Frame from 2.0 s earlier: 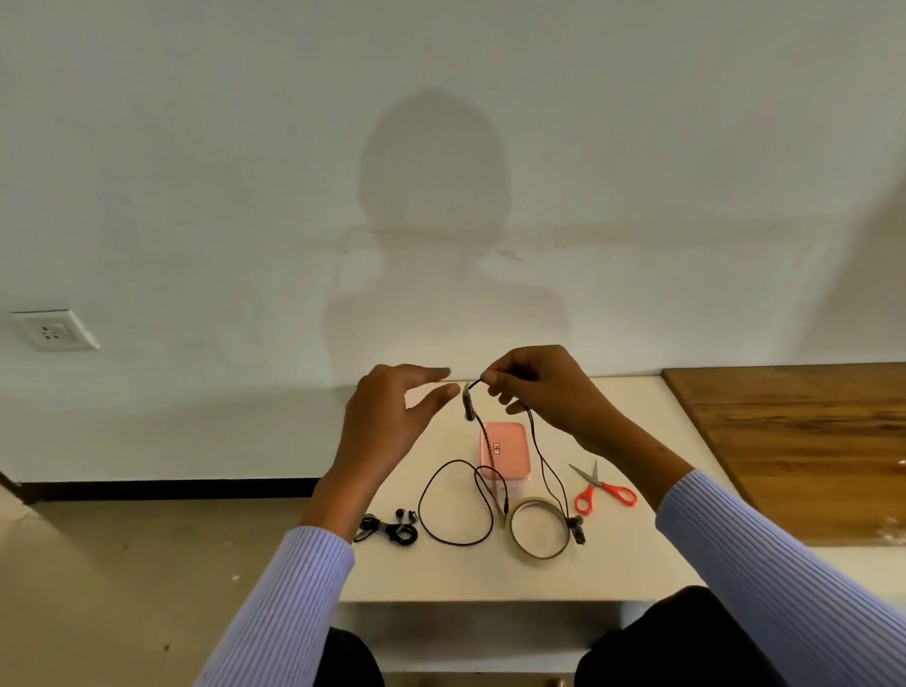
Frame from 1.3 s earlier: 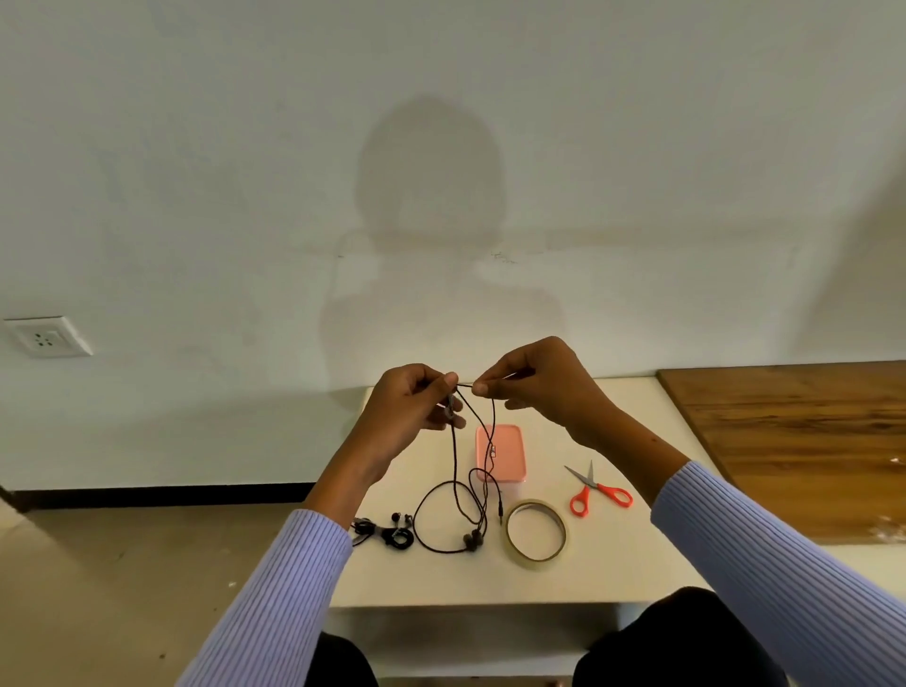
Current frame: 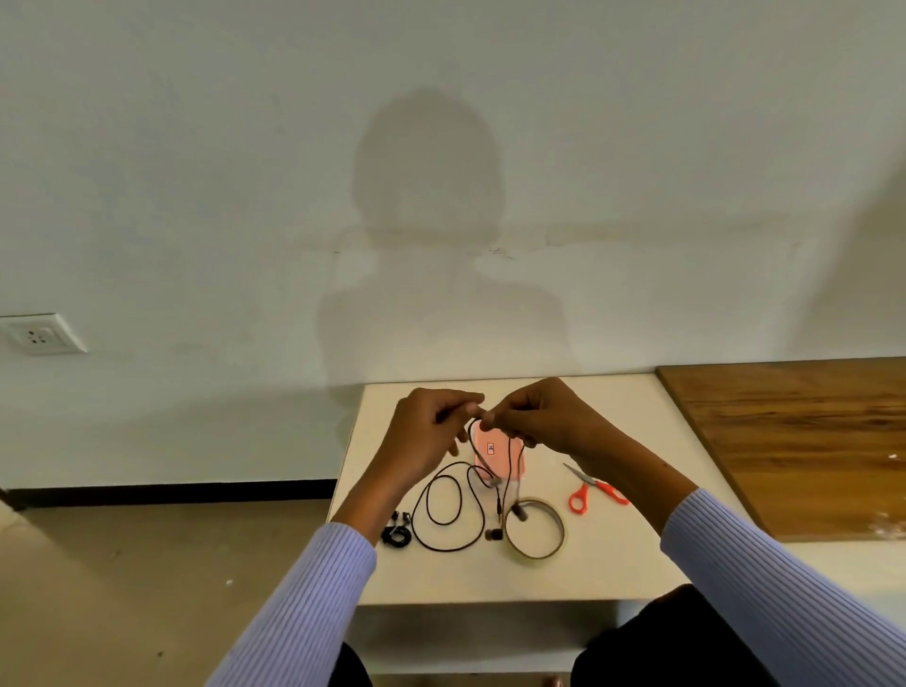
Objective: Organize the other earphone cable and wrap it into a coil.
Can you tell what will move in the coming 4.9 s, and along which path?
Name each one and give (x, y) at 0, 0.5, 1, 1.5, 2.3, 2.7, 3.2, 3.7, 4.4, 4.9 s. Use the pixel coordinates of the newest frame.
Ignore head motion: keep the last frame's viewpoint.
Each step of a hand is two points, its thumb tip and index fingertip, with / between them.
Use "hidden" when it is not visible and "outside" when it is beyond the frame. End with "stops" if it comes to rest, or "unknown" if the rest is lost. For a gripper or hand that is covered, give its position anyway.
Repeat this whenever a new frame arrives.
black wired earphones: (471, 470) (456, 474) (476, 477) (461, 479) (464, 508) (471, 507) (450, 497) (441, 500) (441, 509) (449, 503)
left hand: (473, 405)/(484, 398) (424, 394)/(435, 392) (490, 425)/(496, 429) (440, 425)/(446, 430) (430, 466)/(431, 466) (467, 471)/(470, 458) (428, 454)/(423, 451) (399, 476)/(391, 471) (420, 479)/(390, 460) (425, 470)/(439, 477)
right hand: (482, 417)/(487, 430) (534, 439)/(520, 447) (500, 430)/(494, 442) (522, 462)/(511, 469) (479, 509)/(480, 507) (470, 525)/(469, 520) (469, 507)/(471, 495) (472, 501)/(471, 472) (441, 472)/(429, 463) (462, 452)/(451, 440)

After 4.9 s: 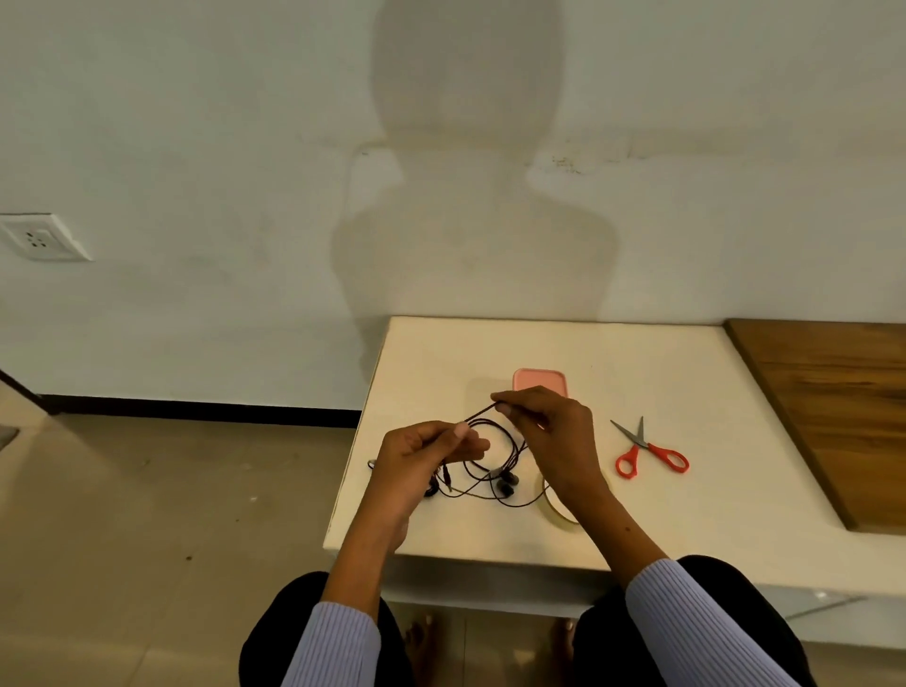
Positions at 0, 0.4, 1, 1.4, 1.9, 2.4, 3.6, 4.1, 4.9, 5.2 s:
black wired earphones: (488, 463) (480, 488) (477, 477) (475, 460) (490, 459) (498, 462) (478, 463) (498, 472) (493, 456) (470, 429)
left hand: (463, 425)/(478, 433) (460, 418)/(482, 421) (483, 431)/(487, 386) (471, 414)/(444, 372) (484, 445)/(467, 391) (498, 471)/(501, 414) (472, 429)/(446, 380) (484, 478)/(494, 428) (491, 432)/(509, 390) (468, 394)/(438, 362)
right hand: (505, 406)/(493, 391) (480, 421)/(469, 386) (489, 433)/(477, 429) (467, 442)/(457, 432) (485, 433)/(475, 433) (498, 411)/(486, 408) (473, 442)/(467, 437) (485, 436)/(479, 430) (503, 421)/(482, 420) (468, 442)/(461, 435)

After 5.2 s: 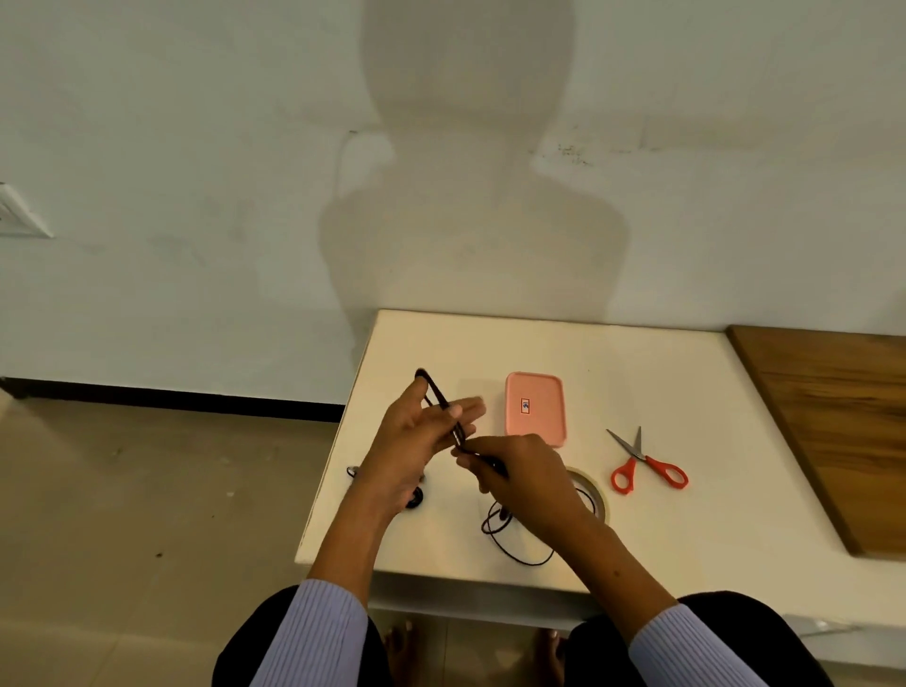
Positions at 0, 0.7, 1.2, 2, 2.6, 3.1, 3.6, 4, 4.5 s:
black wired earphones: (460, 439) (491, 481) (470, 436) (429, 421) (434, 437) (475, 489) (479, 505) (484, 475) (439, 426)
left hand: (459, 402)/(427, 364) (496, 508)/(518, 448) (471, 419)/(488, 381) (426, 399)/(426, 388) (447, 428)/(421, 397) (484, 506)/(504, 456) (487, 524)/(524, 475) (489, 482)/(527, 433) (457, 433)/(441, 403)
right hand: (457, 453)/(449, 445) (490, 423)/(491, 420) (493, 421)/(488, 418) (463, 466)/(464, 458) (475, 463)/(465, 461) (485, 457)/(477, 442) (496, 441)/(482, 428) (493, 442)/(485, 460) (461, 473)/(453, 464)

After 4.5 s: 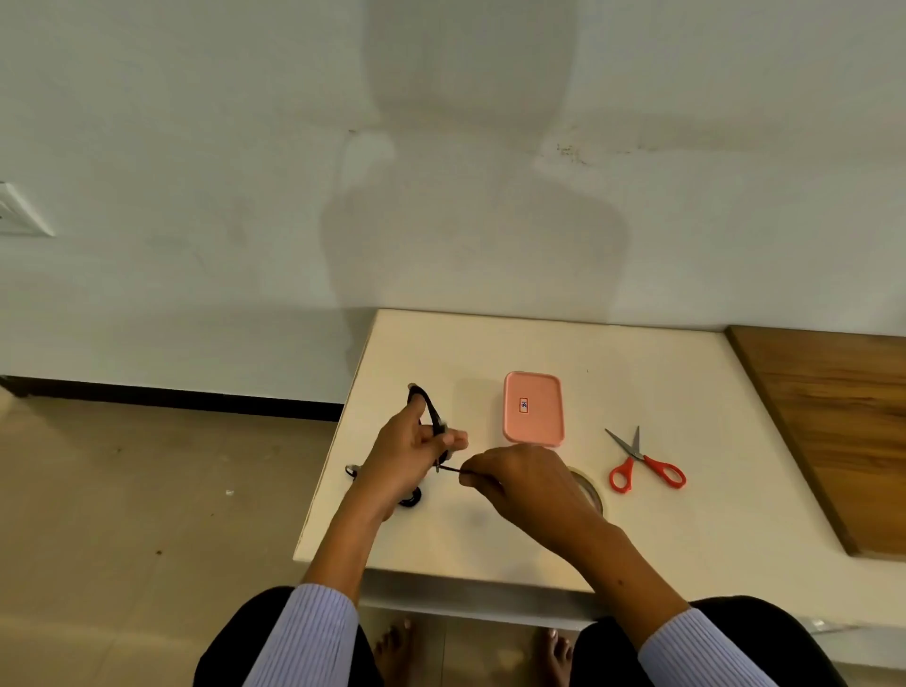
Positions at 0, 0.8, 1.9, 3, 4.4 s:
black wired earphones: (436, 425) (476, 484) (488, 440) (483, 435) (473, 416)
left hand: (454, 432)/(439, 402) (481, 495)/(518, 442) (474, 448)/(482, 438) (480, 443)/(491, 432) (484, 413)/(494, 420)
right hand: (458, 472)/(450, 463) (499, 435)/(487, 428) (507, 427)/(516, 418) (491, 434)/(486, 428) (486, 427)/(482, 412)

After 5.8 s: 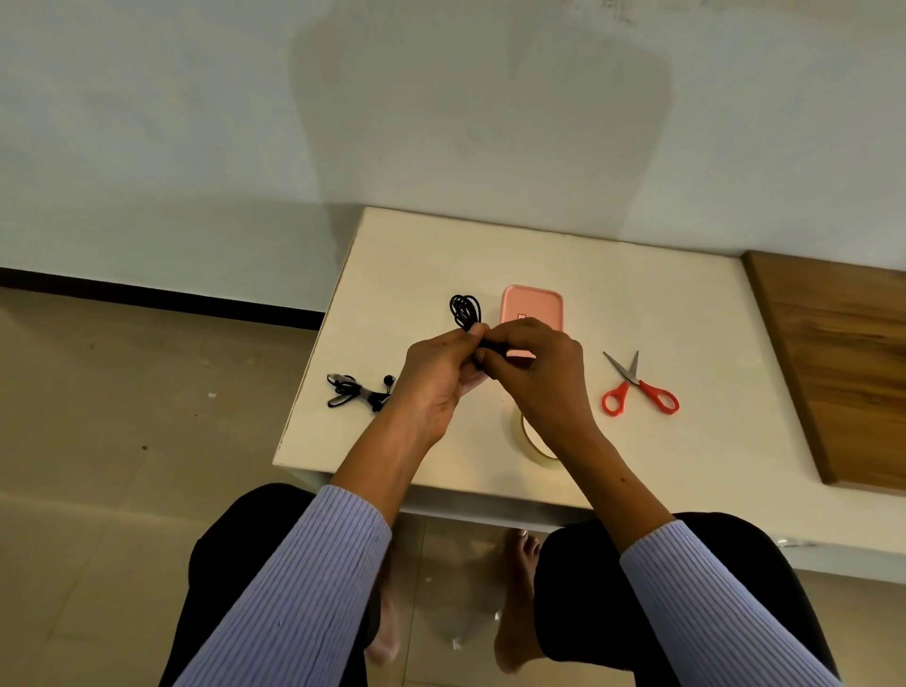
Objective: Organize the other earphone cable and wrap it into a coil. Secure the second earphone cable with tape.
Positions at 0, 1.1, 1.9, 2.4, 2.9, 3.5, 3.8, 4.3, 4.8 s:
black wired earphones: (471, 326) (482, 407) (470, 389) (460, 377) (466, 376) (461, 373) (466, 376) (540, 411) (508, 378)
roll of clear tape: (542, 433) (555, 419) (532, 408) (529, 396) (532, 399) (525, 405) (529, 408) (567, 415) (543, 428)
left hand: (481, 328)/(495, 329) (492, 394)/(504, 401) (483, 381)/(496, 380) (473, 368)/(483, 362) (481, 363)/(491, 363) (476, 353)/(486, 363) (481, 361)/(494, 370) (552, 409)/(565, 412) (516, 368)/(529, 377)
right hand: (483, 348)/(477, 332) (538, 434)/(544, 421) (561, 437)/(551, 420) (561, 429)/(563, 381) (577, 411)/(576, 365) (577, 405)/(570, 388) (577, 402)/(567, 388) (573, 384)/(568, 381) (558, 401)/(545, 407)

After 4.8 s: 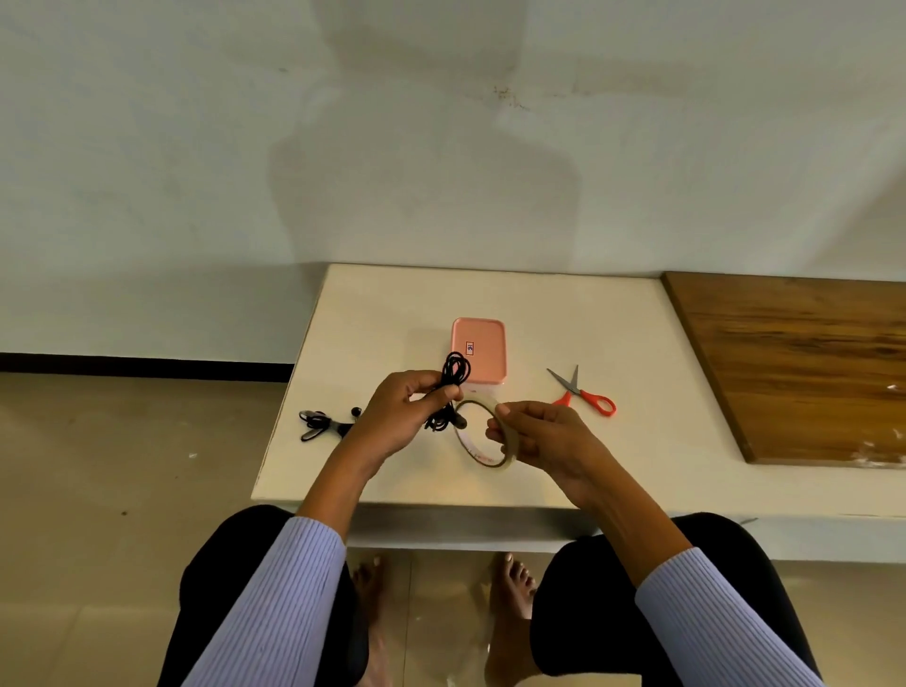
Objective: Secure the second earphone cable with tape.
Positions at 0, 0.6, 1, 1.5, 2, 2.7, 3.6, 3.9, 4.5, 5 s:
left hand: (456, 383)/(468, 390) (465, 391)/(476, 393) (460, 386)/(472, 387) (459, 384)/(474, 385) (450, 384)/(460, 383) (452, 380)/(462, 378) (455, 390)/(465, 389) (454, 390)/(461, 387) (451, 381)/(461, 377) (445, 380)/(455, 376)
right hand: (496, 408)/(488, 416) (487, 407)/(471, 418) (485, 398)/(467, 409) (490, 398)/(471, 405) (477, 411)/(456, 408) (479, 391)/(473, 420) (473, 405)/(459, 410) (484, 414)/(464, 426) (482, 399)/(461, 414) (484, 397)/(460, 414)

